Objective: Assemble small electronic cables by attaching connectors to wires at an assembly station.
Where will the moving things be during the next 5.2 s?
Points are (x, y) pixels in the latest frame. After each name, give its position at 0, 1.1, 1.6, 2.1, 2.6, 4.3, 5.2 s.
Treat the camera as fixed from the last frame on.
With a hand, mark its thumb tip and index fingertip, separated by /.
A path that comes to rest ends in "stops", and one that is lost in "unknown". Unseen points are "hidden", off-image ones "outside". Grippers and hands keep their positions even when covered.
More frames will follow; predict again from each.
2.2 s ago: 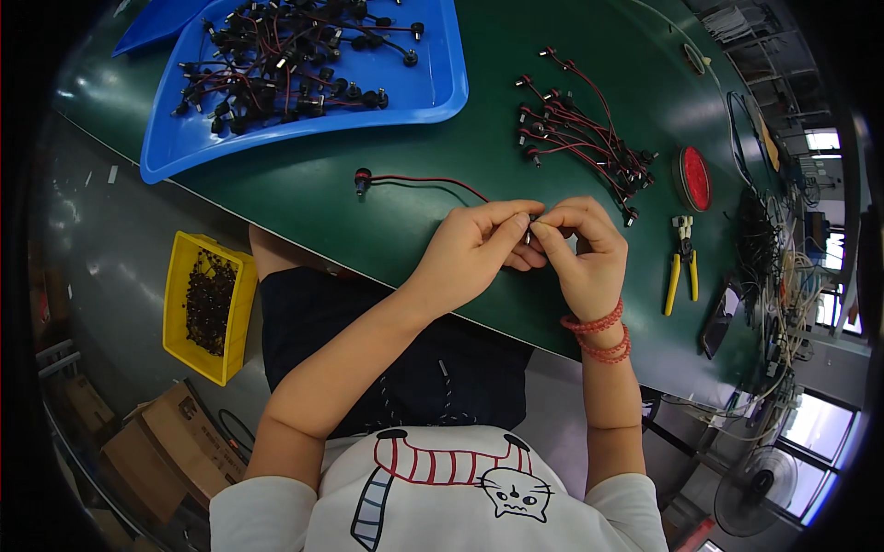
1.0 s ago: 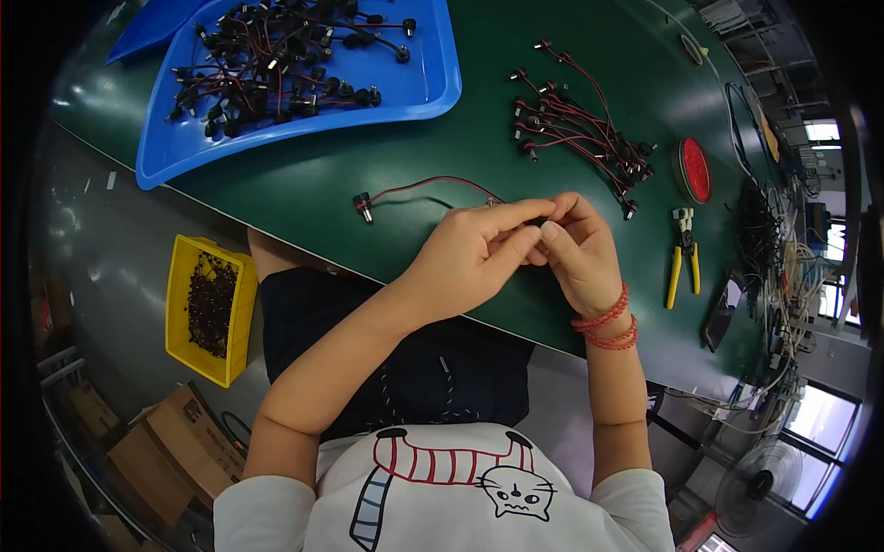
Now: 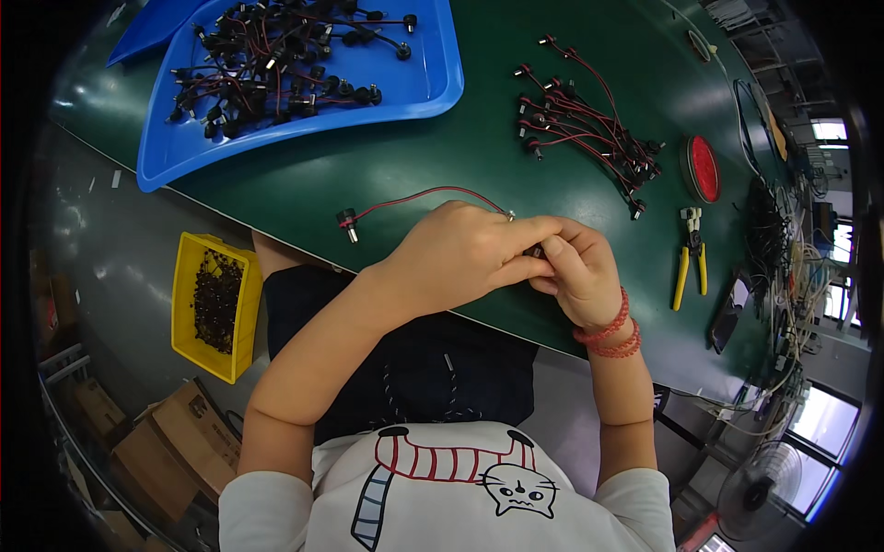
red-black cable with connectors: hidden hidden outside (545, 121) (515, 212) (562, 240) (555, 204)
left hand: (536, 268)/(552, 227) (283, 50)/(278, 44) outside (522, 93)/(533, 75) (499, 203)/(507, 176) (488, 241)/(500, 224) (477, 214)/(494, 194)
right hand: (544, 235)/(516, 233) (655, 162)/(653, 151) (643, 175)/(638, 164) (614, 208)/(623, 169) (513, 237)/(517, 208) (698, 164)/(702, 164) (666, 163)/(665, 145)

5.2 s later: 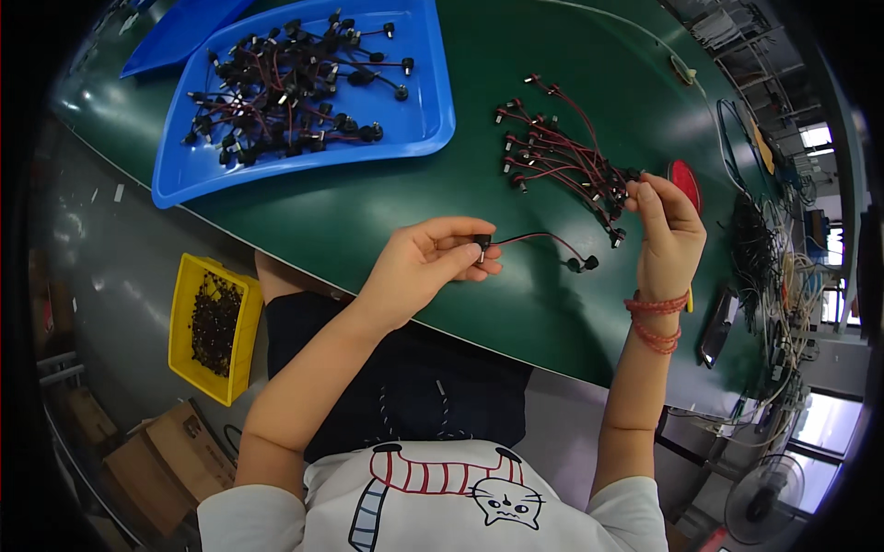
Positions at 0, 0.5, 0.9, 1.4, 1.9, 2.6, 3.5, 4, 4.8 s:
red-black cable with connectors: (539, 233) (507, 240) (498, 238) (492, 243) (527, 257) (493, 220) (466, 198) (464, 207) (457, 204)
left hand: (470, 244)/(485, 226) (472, 244)/(492, 229) (472, 239)/(493, 226) (476, 241)/(494, 230) (477, 241)/(493, 230) (465, 244)/(456, 214) (523, 279)/(529, 274) (528, 252)/(540, 245) (523, 243)/(537, 238)
right hand: (641, 191)/(639, 174) (512, 249)/(518, 241) (507, 247)/(511, 240) (505, 252)/(508, 243) (517, 274)/(493, 253) (687, 183)/(688, 180) (625, 215)/(620, 211) (563, 249)/(560, 244) (545, 261)/(551, 254)

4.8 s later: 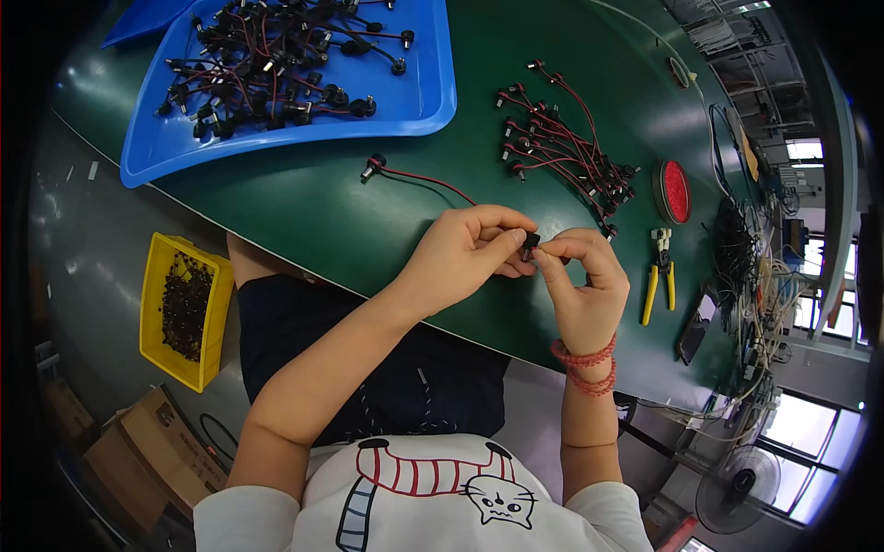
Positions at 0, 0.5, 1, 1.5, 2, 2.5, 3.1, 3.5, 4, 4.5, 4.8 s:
red-black cable with connectors: (450, 186) (448, 191) (449, 191) (451, 194) (460, 210) (565, 165) hidden hidden hidden hidden hidden
red-black cable with connectors: hidden hidden hidden hidden hidden hidden hidden hidden (499, 174) (524, 206) (518, 218)
left hand: (520, 234)/(534, 228) (524, 235)/(537, 229) (527, 237)/(537, 233) (529, 256)/(541, 233) (534, 296)/(544, 273) (537, 322)/(565, 289) (281, 57)/(276, 44) (266, 53)/(265, 36) (515, 294)/(521, 277) (503, 142)/(496, 129) (467, 180)/(462, 169)
right hand: (542, 254)/(549, 247) (543, 250)/(548, 245) (541, 253)/(546, 244) (539, 251)/(543, 239) (549, 271)/(553, 248) (645, 221)/(640, 202) (652, 199)/(646, 191) (653, 219)/(646, 213) (637, 228)/(630, 221) (682, 193)/(684, 189) (669, 188)/(671, 185)

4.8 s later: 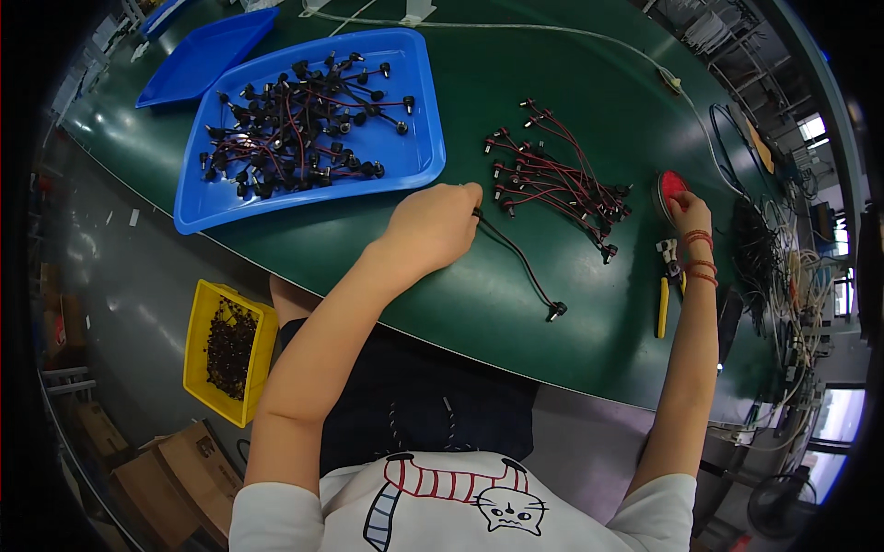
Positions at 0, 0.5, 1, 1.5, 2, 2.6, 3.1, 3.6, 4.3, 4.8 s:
red-black cable with connectors: (518, 250) (528, 271) (525, 276) (514, 265) (508, 265) (511, 281) (505, 261) (504, 256) (462, 219) (416, 245)
left hand: (470, 221)/(465, 212) (477, 236)/(474, 227) (469, 252)/(478, 242) (464, 251)/(479, 249) (465, 250)/(480, 251) (474, 256)/(483, 254) (437, 240)/(440, 230) (565, 310)/(554, 301) (523, 276)/(528, 264) (508, 268)/(516, 256)
right hand: (675, 200)/(677, 197) (683, 192)/(684, 190) (557, 260)/(561, 253) (492, 263)/(494, 256) (488, 265)/(490, 257) (506, 284)/(491, 270) (620, 227)/(617, 209) (676, 201)/(678, 201) (612, 241)/(612, 233) (526, 279)/(532, 274)

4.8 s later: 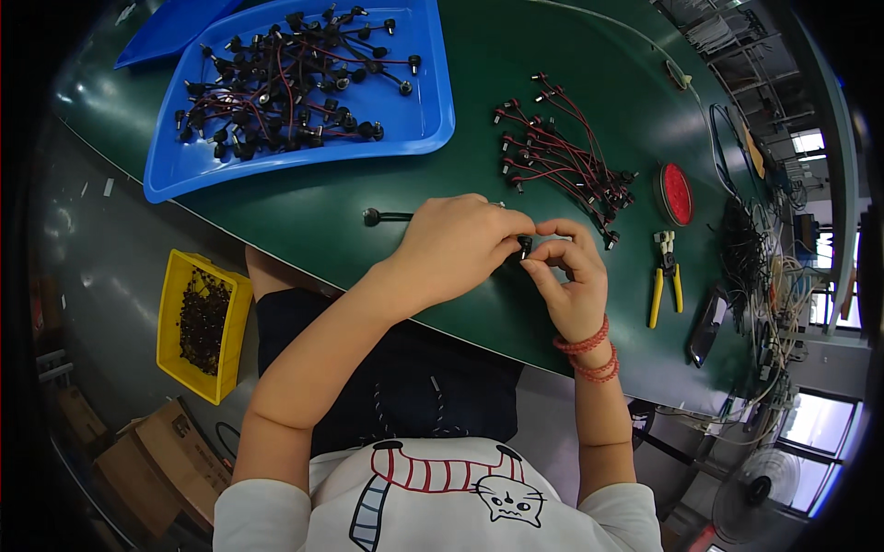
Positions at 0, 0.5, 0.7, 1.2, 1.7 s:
red-black cable with connectors: (412, 217) (432, 220) stops
right hand: (530, 260)/(536, 255) (528, 259)/(530, 252) (525, 257)/(529, 250) (520, 256)/(527, 251) (525, 252)/(533, 223)

